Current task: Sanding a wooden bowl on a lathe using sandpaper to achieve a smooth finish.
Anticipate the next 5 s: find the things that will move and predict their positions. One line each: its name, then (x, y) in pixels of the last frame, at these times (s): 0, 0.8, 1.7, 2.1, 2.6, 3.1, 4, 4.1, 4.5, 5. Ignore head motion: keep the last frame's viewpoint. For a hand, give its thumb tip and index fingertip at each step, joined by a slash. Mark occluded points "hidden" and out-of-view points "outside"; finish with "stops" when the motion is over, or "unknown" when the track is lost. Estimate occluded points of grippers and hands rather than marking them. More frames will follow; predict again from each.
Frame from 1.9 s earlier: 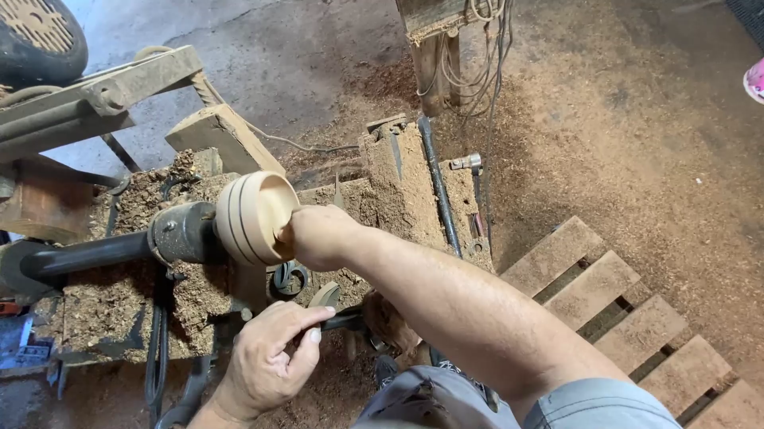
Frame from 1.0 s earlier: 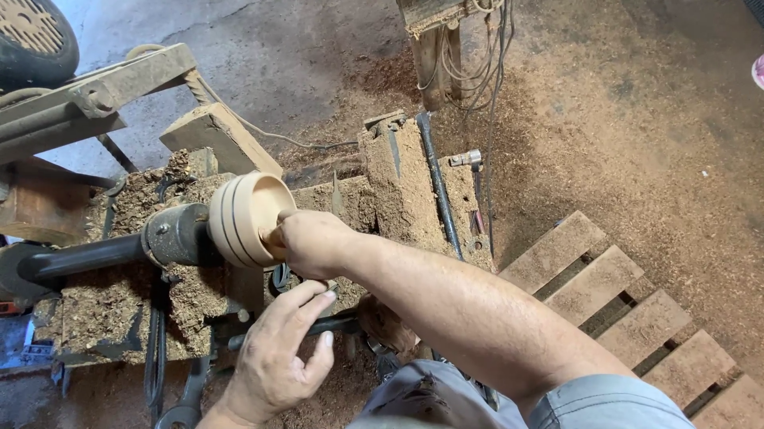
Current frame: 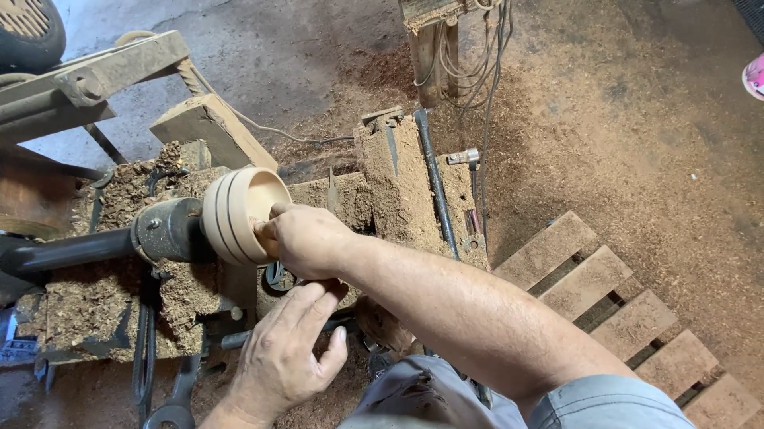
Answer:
red sandpaper strip: (266, 234) (265, 232) (268, 229) (269, 229) (277, 229) (375, 210) (379, 217) (381, 218) (279, 239) (277, 234)
left hand: (338, 327)/(339, 293) (333, 328)/(335, 293) (332, 332)/(330, 301) (331, 335)/(324, 315) (329, 337)/(319, 327) (347, 342)/(332, 317) (347, 342)/(333, 318) (348, 341)/(334, 316) (350, 341)/(333, 316) (352, 341)/(335, 308)
right hand: (260, 241)/(275, 254) (261, 239)/(279, 255) (270, 236)/(278, 247) (263, 232)/(283, 241) (285, 234)/(287, 231) (278, 238)/(296, 241) (274, 243)/(292, 246) (278, 243)/(289, 247) (305, 239)/(278, 252) (287, 240)/(278, 238)

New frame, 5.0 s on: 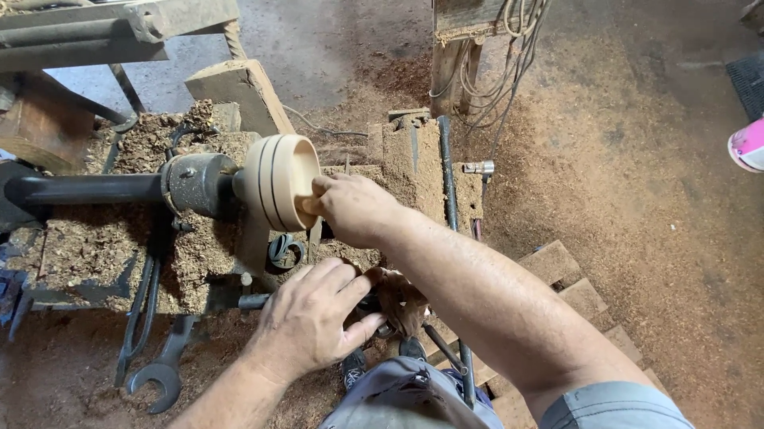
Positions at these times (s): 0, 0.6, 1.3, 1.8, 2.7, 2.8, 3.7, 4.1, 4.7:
red sandpaper strip: (309, 206) (413, 211) (314, 214) (311, 205) (309, 197) (309, 197) (315, 219) (313, 222) (384, 233)
left hand: (380, 317)/(366, 283) (377, 317)/(359, 290) (382, 319)/(360, 288) (379, 313)/(365, 281) (374, 312)/(356, 295) (374, 310)/(359, 293) (377, 313)/(359, 293) (376, 314)/(357, 296) (353, 289)/(346, 271)
right hand: (319, 213)/(308, 211) (317, 216)/(324, 213) (352, 210)/(300, 223) (319, 214)/(302, 208) (322, 208)/(319, 221) (320, 209)/(314, 220) (320, 229)/(306, 228) (316, 233)/(310, 229) (336, 180)/(330, 178)

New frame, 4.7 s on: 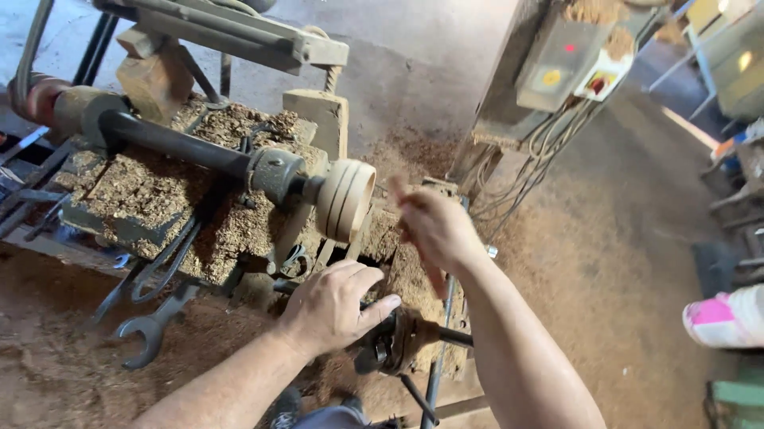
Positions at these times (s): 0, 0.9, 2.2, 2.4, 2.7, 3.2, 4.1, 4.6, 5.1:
red sandpaper strip: (427, 265) (357, 214) (354, 217) (356, 219) (356, 220) (359, 197) (342, 205) (335, 199) (315, 191)
left hand: (397, 299)/(381, 287) (345, 257)/(346, 257) (341, 257)/(343, 255) (344, 259)/(345, 254) (343, 258)/(343, 256) (342, 259)/(349, 220) (323, 252)/(332, 216) (318, 249)/(325, 220) (305, 248)/(313, 228)
right hand: (408, 209)/(398, 207) (368, 197)/(388, 175) (363, 202)/(389, 184) (363, 204)/(389, 185) (364, 204)/(387, 187) (358, 204)/(379, 183) (337, 204)/(348, 169) (326, 203)/(337, 169) (310, 200)/(320, 165)

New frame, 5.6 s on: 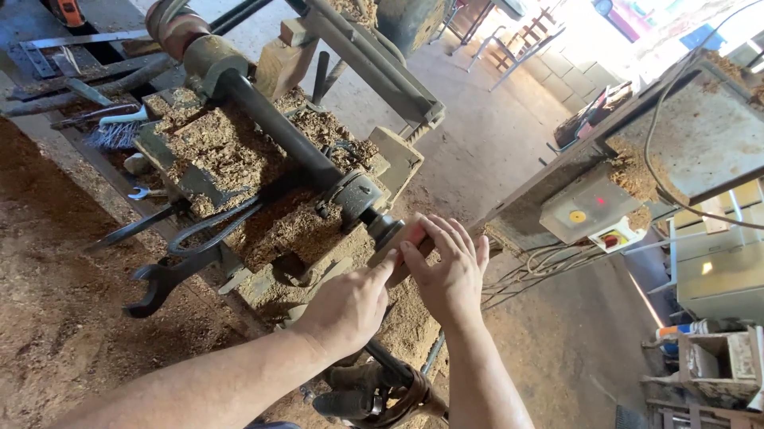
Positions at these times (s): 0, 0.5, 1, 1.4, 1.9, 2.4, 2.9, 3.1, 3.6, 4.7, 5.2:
red sandpaper strip: (409, 241) (425, 250) (425, 255) (425, 254) (440, 257) (421, 255) (408, 250) (404, 244) (400, 235) (436, 269) (432, 279)
left hand: (383, 288)/(391, 258) (389, 297)/(405, 263) (396, 299)/(405, 270) (396, 299)/(403, 269) (392, 296)/(414, 264) (381, 288)/(404, 258) (377, 281)/(389, 256) (374, 279)/(383, 260) (369, 279)/(385, 246) (406, 296)/(436, 274) (400, 314)/(418, 304)
right hand: (408, 247)/(421, 219) (418, 258)/(437, 229) (417, 258)/(439, 230) (418, 260)/(440, 231) (435, 256)/(471, 218) (431, 245)/(450, 225) (418, 229)/(433, 221) (410, 222)/(422, 221) (403, 218)/(415, 215) (445, 263)/(460, 252) (444, 268)/(461, 261)

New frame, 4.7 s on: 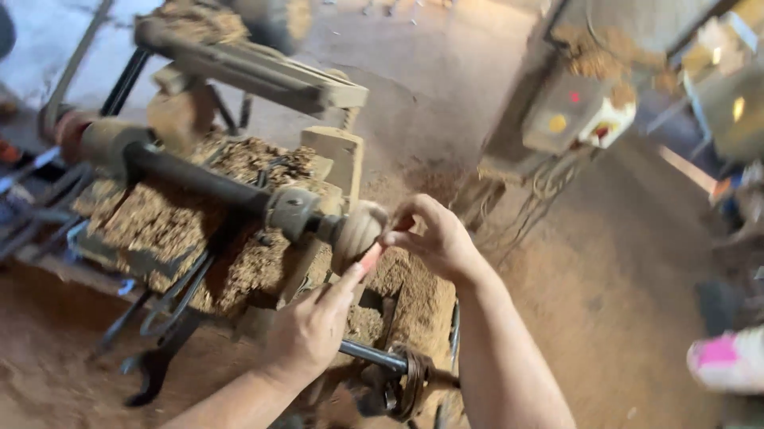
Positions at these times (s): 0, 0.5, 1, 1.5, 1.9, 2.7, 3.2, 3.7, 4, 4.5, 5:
red sandpaper strip: (372, 254) (379, 263) (380, 262) (381, 263) (382, 252) (377, 247) (369, 253) (372, 251) (372, 248) (366, 241) (359, 247)
left hand: (350, 293)/(364, 261) (360, 310)/(371, 294) (362, 309)/(371, 296) (366, 312)/(374, 299) (359, 311)/(366, 279) (360, 302)/(367, 264) (364, 309)/(361, 267) (360, 305)/(363, 265) (360, 304)/(361, 265) (353, 301)/(352, 261) (345, 297)/(347, 262)
right hand: (385, 242)/(396, 225) (387, 247)/(407, 231) (389, 245)/(409, 229) (388, 248)/(408, 231) (390, 239)/(413, 226) (379, 223)/(395, 208) (378, 220)/(391, 208) (377, 220)/(392, 209) (380, 227)/(392, 206) (373, 222)/(383, 207) (361, 226)/(375, 207)

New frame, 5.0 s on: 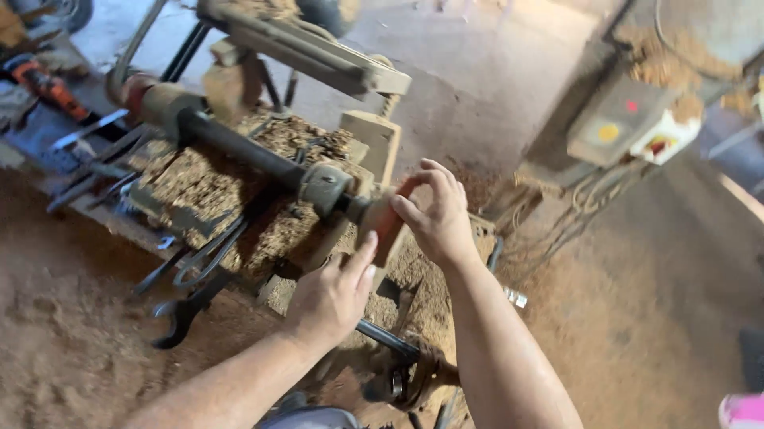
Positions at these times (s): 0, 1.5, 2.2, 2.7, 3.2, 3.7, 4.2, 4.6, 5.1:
red sandpaper strip: (389, 223) (397, 222) (407, 235) (408, 237) (404, 237) (406, 224) (393, 219) (371, 219) (361, 214)
left hand: (370, 270)/(375, 237) (368, 273)/(382, 238) (389, 283)/(397, 271) (386, 283)/(397, 273) (381, 285)/(392, 271) (376, 278)/(386, 248) (363, 268)/(376, 243) (353, 267)/(364, 241) (347, 259)/(351, 233)
right hand: (394, 202)/(410, 185) (412, 208)/(423, 194) (418, 221)/(437, 207) (417, 220)/(434, 205) (416, 219)/(432, 208) (418, 208)/(437, 198) (400, 201)/(415, 190) (377, 196)/(390, 188) (368, 191)/(375, 184)

